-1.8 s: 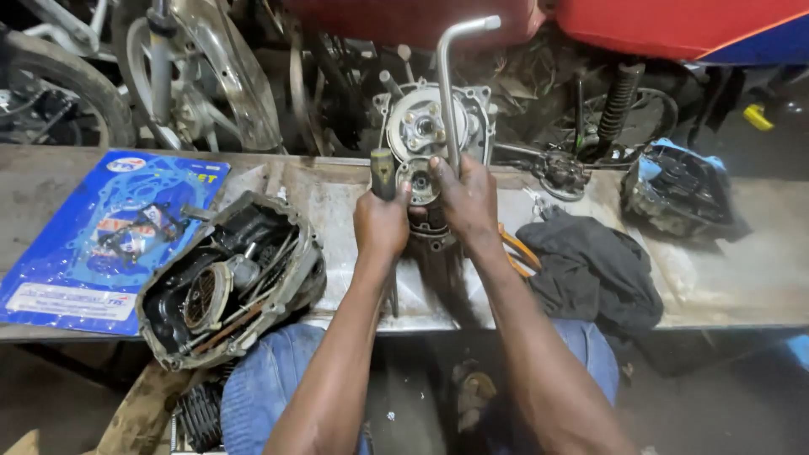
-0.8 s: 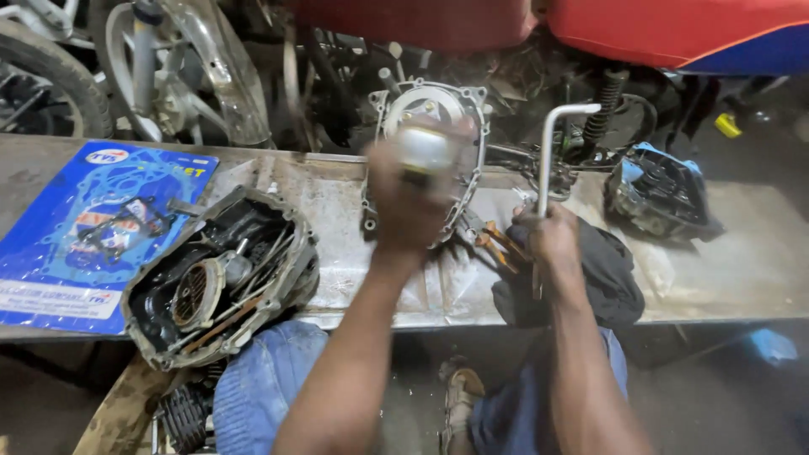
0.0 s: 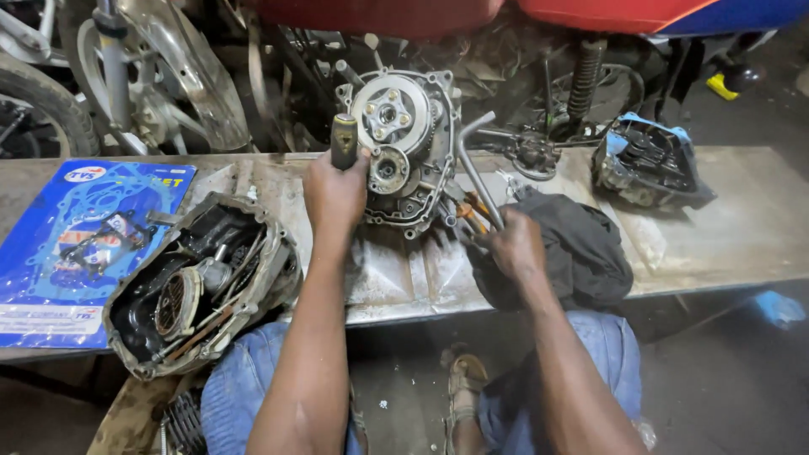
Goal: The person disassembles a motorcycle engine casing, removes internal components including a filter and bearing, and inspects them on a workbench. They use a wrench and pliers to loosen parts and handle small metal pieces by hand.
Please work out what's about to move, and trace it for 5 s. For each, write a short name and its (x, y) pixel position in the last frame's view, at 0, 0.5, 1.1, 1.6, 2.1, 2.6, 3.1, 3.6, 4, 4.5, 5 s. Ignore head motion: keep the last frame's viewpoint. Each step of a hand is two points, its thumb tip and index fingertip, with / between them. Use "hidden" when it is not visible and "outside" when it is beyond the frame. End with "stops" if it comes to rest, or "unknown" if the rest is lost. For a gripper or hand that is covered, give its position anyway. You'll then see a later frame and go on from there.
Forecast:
L-shaped steel socket wrench: (484, 196) (485, 184) (481, 178) (478, 199) (490, 195) (471, 189) (487, 193) (484, 194) (488, 192) (488, 194) (483, 197)
screwdriver with black and yellow handle: (344, 154) (342, 158) (345, 159) (344, 160) (345, 160) (344, 168) (313, 186) (331, 182) stops
left hand: (368, 156)/(366, 167) (362, 168)/(363, 158) (366, 174)/(364, 169) (366, 171)/(364, 165) (367, 173)/(367, 169) (368, 176)/(361, 173) (349, 176)/(357, 164) (370, 175)/(373, 163) stops
right hand: (476, 243)/(486, 231) (459, 227)/(485, 230) (452, 223)/(478, 223) (459, 238)/(471, 222) (476, 231)/(485, 225) (474, 232)/(468, 221) (459, 228)/(469, 218) stops

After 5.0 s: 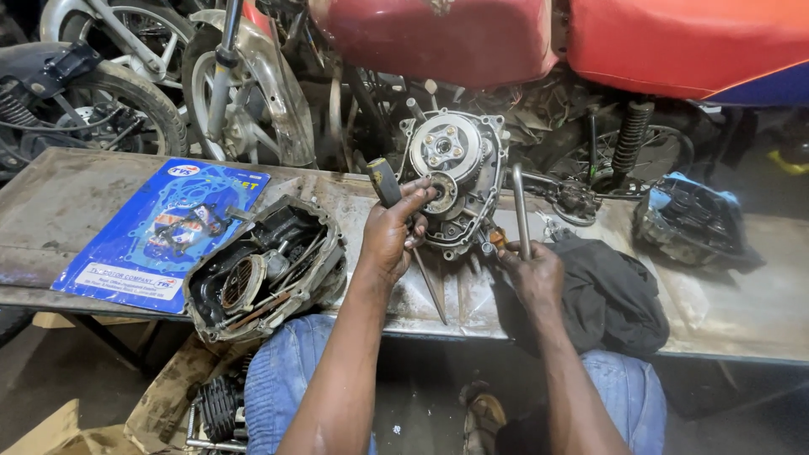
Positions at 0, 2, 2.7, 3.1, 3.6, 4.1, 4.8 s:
L-shaped steel socket wrench: (522, 227) (499, 222) (519, 223) (552, 223) (546, 221) (522, 216) (554, 219)
right hand: (496, 256)/(504, 249) (481, 238)/(492, 250) (490, 230)/(496, 254) (532, 227)/(518, 245) (520, 225)/(505, 243) (501, 226)/(497, 241) (527, 218)/(510, 238)

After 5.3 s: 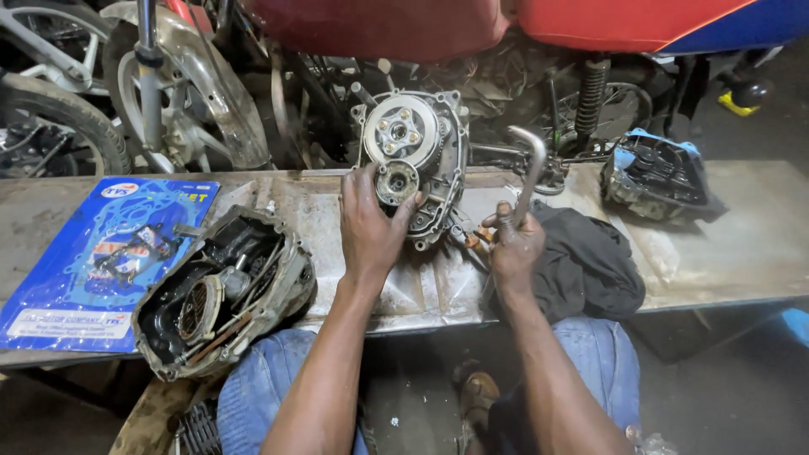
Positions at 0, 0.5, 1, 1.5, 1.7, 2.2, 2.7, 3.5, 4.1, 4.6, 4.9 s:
L-shaped steel socket wrench: (525, 200) (507, 186) (513, 225) (520, 269) stops
hollow engine side cover: (224, 293) (224, 293) (189, 301) (266, 285) (320, 276) (341, 271) (328, 271) (310, 252) (303, 254) (308, 253) (317, 256)
round finned metal cap: (200, 308) (200, 308) (200, 308) (200, 308) (200, 308) (310, 252) (272, 236) (235, 243) (182, 238) (200, 236) (214, 241)
left hand: (420, 199)/(382, 165) (397, 200)/(379, 176) (306, 244)/(262, 225) (348, 304)/(355, 268) (400, 319)/(403, 294) (332, 264)/(290, 229) (279, 250)/(263, 250) (238, 231)/(227, 249) (155, 244)/(174, 229) (172, 230)/(187, 229) (189, 223)/(195, 225)
right hand: (505, 197)/(490, 220) (506, 190)/(512, 195) (488, 211)/(492, 211) (458, 194)/(461, 203) (394, 235)/(395, 237) (392, 250)/(407, 228) (365, 279)/(388, 254) (364, 263)/(380, 234) (357, 264)/(380, 236) (360, 264)/(385, 239) (365, 268)/(391, 240)

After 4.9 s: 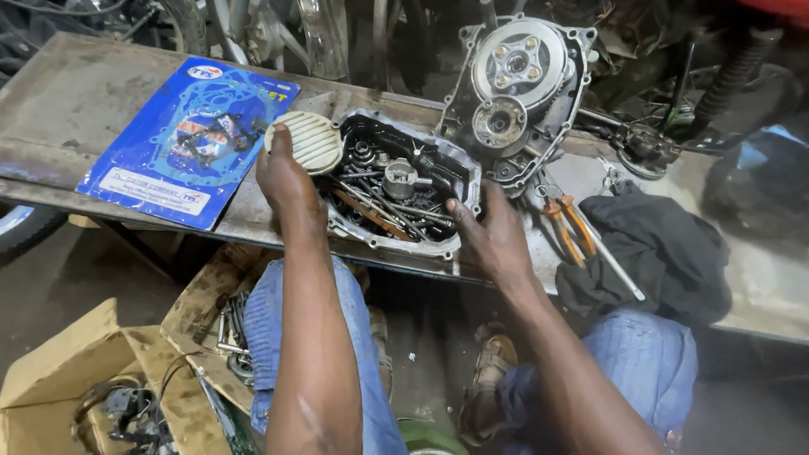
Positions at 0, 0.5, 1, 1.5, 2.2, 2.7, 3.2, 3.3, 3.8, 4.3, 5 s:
hollow engine side cover: (398, 183) (391, 184) (400, 185) (385, 190) (404, 177) (426, 165) (408, 169) (407, 168) (415, 167) (411, 174) (421, 181)
round finned metal cap: (307, 142) (306, 142) (319, 143) (304, 142) (316, 131) (328, 125) (325, 123) (326, 123) (326, 125) (319, 130) (378, 161)
rusty flat metal bar: (372, 216) (372, 216) (372, 216) (377, 178) (390, 166) (375, 149) (396, 160) (400, 162) (418, 171) stops
left hand: (286, 117)/(286, 122) (288, 129)/(287, 132) (299, 128)/(295, 134) (284, 123)/(294, 135) (287, 118)/(299, 130) (294, 110)/(313, 125) (302, 116)/(311, 130) (301, 118)/(312, 133) (299, 116)/(314, 134) (296, 113)/(310, 132) (371, 149)/(348, 146)
right hand: (448, 207)/(477, 186) (417, 218)/(427, 221) (416, 218)/(426, 195) (412, 203)/(424, 190) (427, 218)/(436, 206) (387, 197)/(384, 179) (402, 169)/(403, 174) (400, 188)/(401, 197) (385, 200)/(385, 210) (379, 202)/(380, 202) (480, 167)/(476, 163)

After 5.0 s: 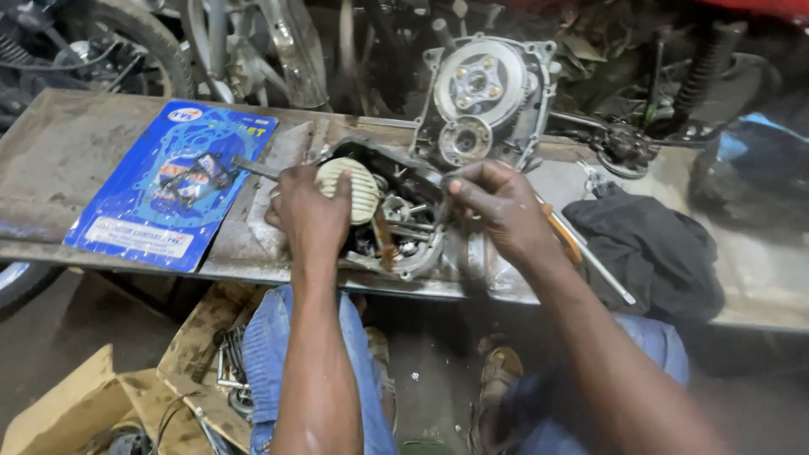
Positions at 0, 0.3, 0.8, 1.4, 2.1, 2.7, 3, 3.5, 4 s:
left hand: (341, 178)/(319, 177) (385, 163)/(388, 170) (438, 177)/(453, 204) (449, 186)/(456, 207) (443, 183)/(456, 201) (443, 193)/(453, 206) (451, 191)/(449, 209) (439, 178)/(453, 205) (440, 177)/(465, 202)
right hand: (443, 190)/(441, 185) (440, 197)/(440, 183) (440, 197)/(444, 189) (443, 200)/(446, 196) (449, 196)/(451, 190) (448, 206)/(442, 194) (448, 207)/(444, 195) (444, 204)/(439, 190) (466, 180)/(450, 180)

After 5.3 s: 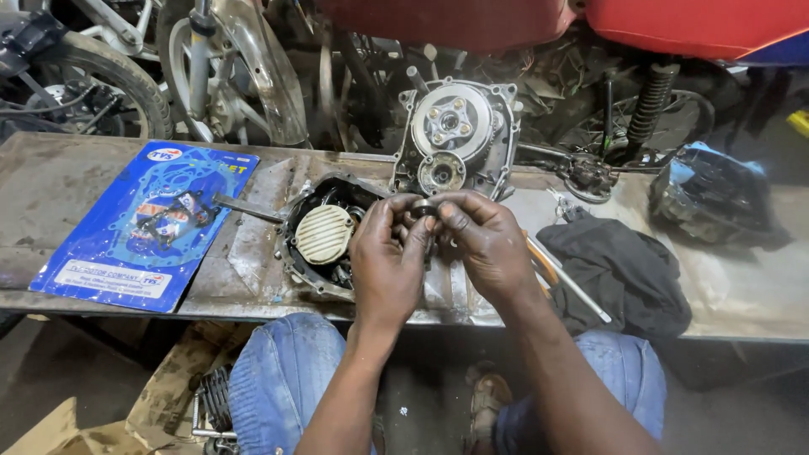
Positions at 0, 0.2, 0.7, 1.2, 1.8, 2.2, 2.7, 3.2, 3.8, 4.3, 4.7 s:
hollow engine side cover: (341, 236) (341, 236) (341, 236) (355, 238) (287, 219) (286, 221) stops
small round metal nut: (425, 206) (426, 207) (432, 211) (477, 202) hidden hidden hidden hidden hidden hidden (455, 276)
left hand: (431, 217)/(420, 199) (427, 219)/(419, 194) (434, 225)/(429, 195) (413, 283)/(410, 249) (284, 269)/(286, 242) (325, 260)/(326, 225) (388, 207)/(392, 201) (382, 217)/(391, 210) (401, 219)/(410, 213) stops
right hand: (440, 207)/(429, 201) (442, 206)/(431, 206) (442, 205)/(437, 210) (486, 198)/(493, 201) (416, 297)/(420, 267) (417, 281)/(417, 275) (421, 282)/(422, 273) (460, 249)/(462, 236) (447, 291)/(452, 273) (524, 238)/(519, 231) (467, 280)/(476, 254)

